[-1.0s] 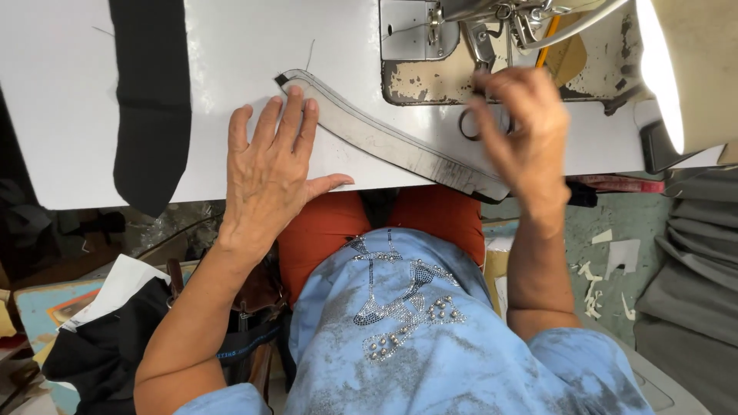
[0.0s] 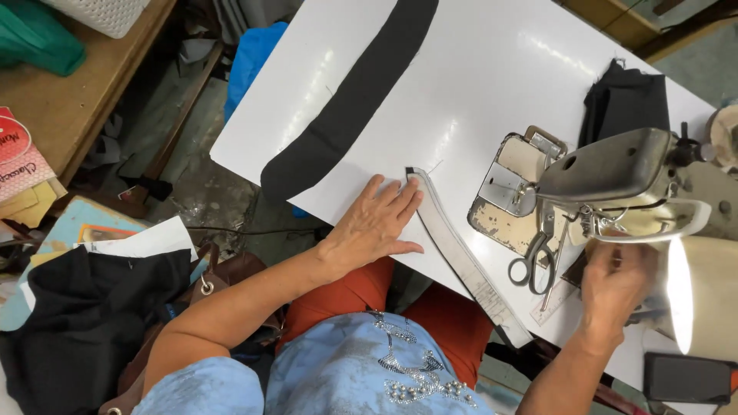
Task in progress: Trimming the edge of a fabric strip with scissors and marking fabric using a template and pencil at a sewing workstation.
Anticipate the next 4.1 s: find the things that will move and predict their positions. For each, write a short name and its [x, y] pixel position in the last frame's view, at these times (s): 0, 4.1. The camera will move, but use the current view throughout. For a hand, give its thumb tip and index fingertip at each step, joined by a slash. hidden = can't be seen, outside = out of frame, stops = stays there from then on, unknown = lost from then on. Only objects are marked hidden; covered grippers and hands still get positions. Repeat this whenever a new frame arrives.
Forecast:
left hand: [424, 251]/[419, 188] [417, 218]/[417, 191]
right hand: [612, 243]/[610, 229] [524, 290]/[530, 279]

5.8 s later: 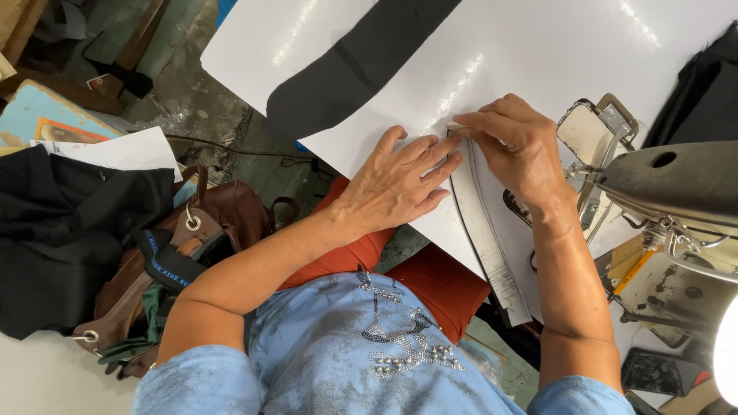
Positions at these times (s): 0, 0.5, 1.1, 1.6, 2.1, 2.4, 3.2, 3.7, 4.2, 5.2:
cream tailor's chalk: [455, 126] [461, 125] [461, 126] [456, 130] [457, 128] [511, 120] [519, 119] stops
left hand: [448, 187]/[461, 156] [448, 187]/[462, 156] [449, 188]/[462, 157] [449, 187]/[461, 155] [449, 187]/[460, 157] [447, 188]/[463, 157] [447, 188]/[459, 160] [449, 189]/[461, 159] [480, 191]/[471, 158] [474, 201]/[467, 160]
right hand: [461, 126]/[457, 126] [476, 124]/[464, 124] [469, 123]/[463, 121] [463, 122]/[457, 128] [466, 122]/[457, 126] [513, 118]/[518, 112] [461, 224]/[476, 213] [466, 221]/[471, 210] [471, 226]/[477, 207] [454, 232]/[471, 215]

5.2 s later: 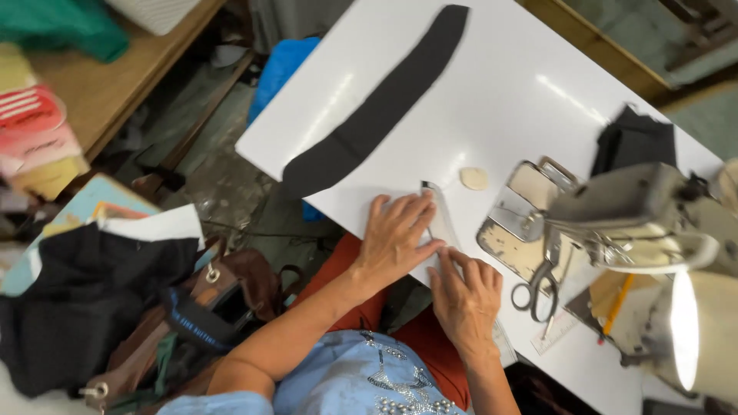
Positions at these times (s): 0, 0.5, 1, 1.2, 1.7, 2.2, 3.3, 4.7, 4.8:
yellow pencil: [617, 305] [617, 305] [617, 305] [617, 305] [617, 305] [617, 305] [617, 305] [533, 277] [520, 269]
right hand: [431, 266]/[443, 249] [439, 256]/[442, 255] [451, 248]/[450, 253] [450, 248]/[451, 253] [446, 246]/[449, 253] [450, 240]/[455, 251] [629, 331]/[621, 319] [511, 269]/[519, 266] [495, 254]/[497, 251]

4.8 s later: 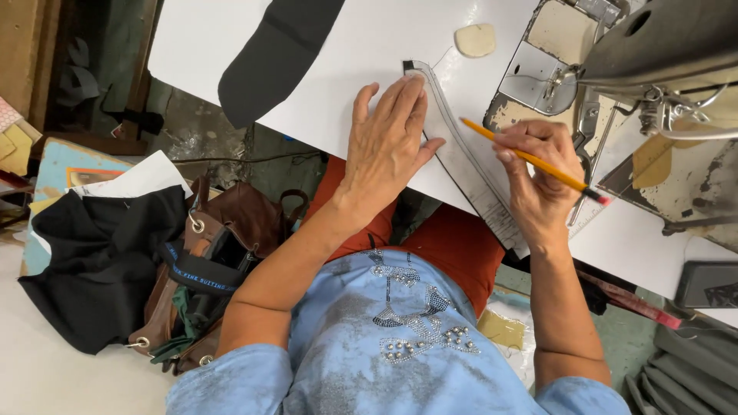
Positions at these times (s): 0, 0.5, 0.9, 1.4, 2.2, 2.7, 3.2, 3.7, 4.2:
yellow pencil: [534, 160] [522, 137] [497, 127] [517, 119] [511, 105] [509, 104] [498, 69] [497, 43] [486, 30]
right hand: [499, 147]/[502, 143] [489, 130]/[489, 124] [463, 118]/[463, 98] [462, 116]/[471, 115] [466, 102]/[469, 97] [466, 100]/[468, 96] [453, 69]/[455, 68] [446, 53]/[449, 51] [434, 44]/[435, 44]

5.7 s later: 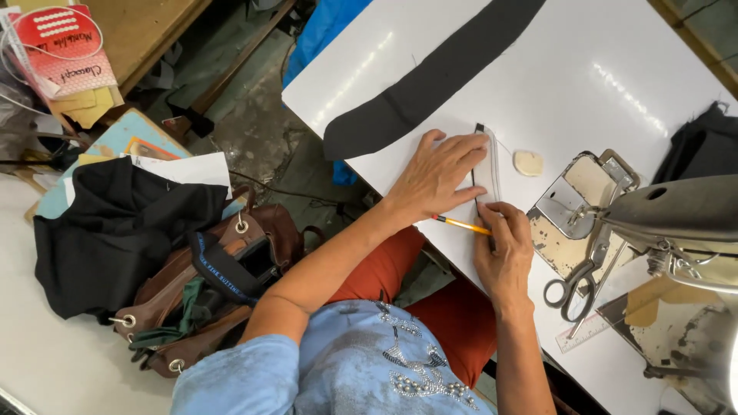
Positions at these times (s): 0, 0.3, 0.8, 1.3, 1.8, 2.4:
curved white and black fabric strip: [488, 194] [489, 195] [489, 190] [486, 174] [503, 183] [510, 182]
yellow pencil: [473, 228] [475, 231] [478, 225] [473, 204] [520, 151] [538, 260]
left hand: [485, 187]/[486, 154] [506, 277]/[545, 210] [440, 268]/[487, 280] [512, 330]/[494, 353] [478, 268]/[510, 247] [420, 185]/[424, 152]
right hand: [485, 220]/[481, 210] [490, 225]/[481, 210] [484, 213]/[483, 199] [488, 206]/[479, 183] [514, 158]/[505, 141] [548, 273]/[540, 241]

